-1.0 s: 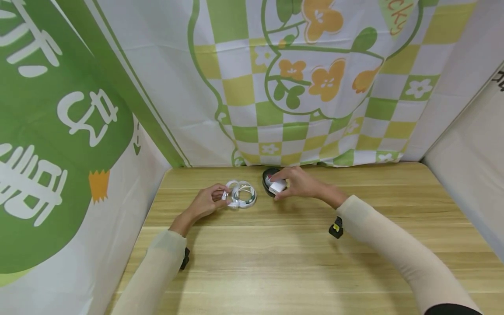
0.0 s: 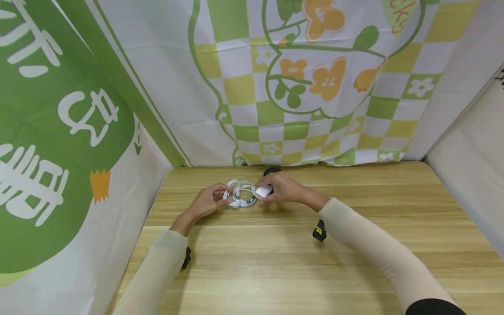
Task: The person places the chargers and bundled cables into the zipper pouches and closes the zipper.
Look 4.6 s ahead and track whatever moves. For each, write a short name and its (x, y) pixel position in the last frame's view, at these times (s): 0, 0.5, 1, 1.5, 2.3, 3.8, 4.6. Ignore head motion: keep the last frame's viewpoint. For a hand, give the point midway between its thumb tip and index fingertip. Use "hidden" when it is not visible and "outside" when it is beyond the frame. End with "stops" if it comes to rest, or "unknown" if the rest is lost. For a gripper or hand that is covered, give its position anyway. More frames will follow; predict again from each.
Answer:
white charger block: (263, 191) (257, 191) (252, 190) (249, 190) (247, 191) stops
right hand: (251, 195) (246, 194) (242, 193) stops

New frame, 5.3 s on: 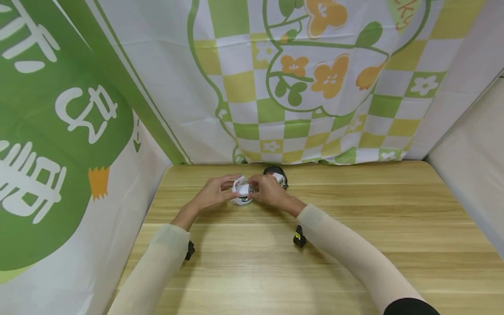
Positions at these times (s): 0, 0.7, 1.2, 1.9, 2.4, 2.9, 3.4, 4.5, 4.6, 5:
right hand: (241, 189) (250, 184) (249, 188) (242, 195) (246, 191) (249, 191) (249, 188) (250, 194) stops

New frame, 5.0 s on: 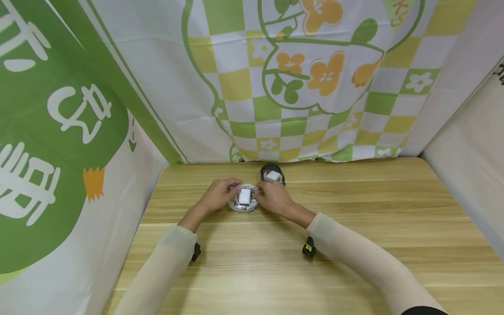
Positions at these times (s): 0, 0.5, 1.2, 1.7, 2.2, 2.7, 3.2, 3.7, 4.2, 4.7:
left hand: (236, 185) (244, 189) (243, 196) (243, 196) (244, 196) stops
right hand: (250, 192) (254, 206) (249, 209) (247, 210) (249, 208) (252, 208) (258, 200) (257, 201) (256, 205) (254, 206)

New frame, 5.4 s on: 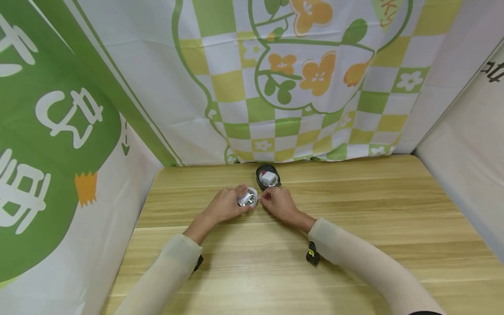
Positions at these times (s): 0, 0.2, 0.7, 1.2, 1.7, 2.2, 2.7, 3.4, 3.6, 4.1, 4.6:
right hand: (254, 198) (254, 197) (254, 202) (248, 209) (250, 205) (251, 197) (250, 197) (250, 204) (250, 207) (254, 203) (255, 196)

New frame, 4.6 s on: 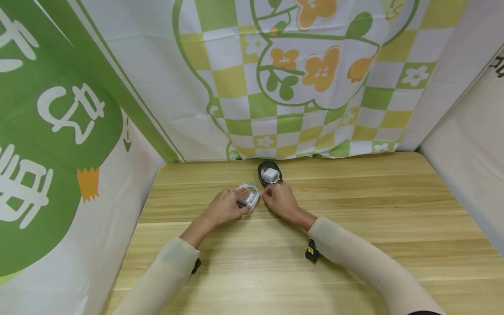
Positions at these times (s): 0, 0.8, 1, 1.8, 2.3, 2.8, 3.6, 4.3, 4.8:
right hand: (257, 193) (251, 201) (250, 203) (255, 198) (257, 193) (255, 199) (247, 209) (254, 200) (255, 195)

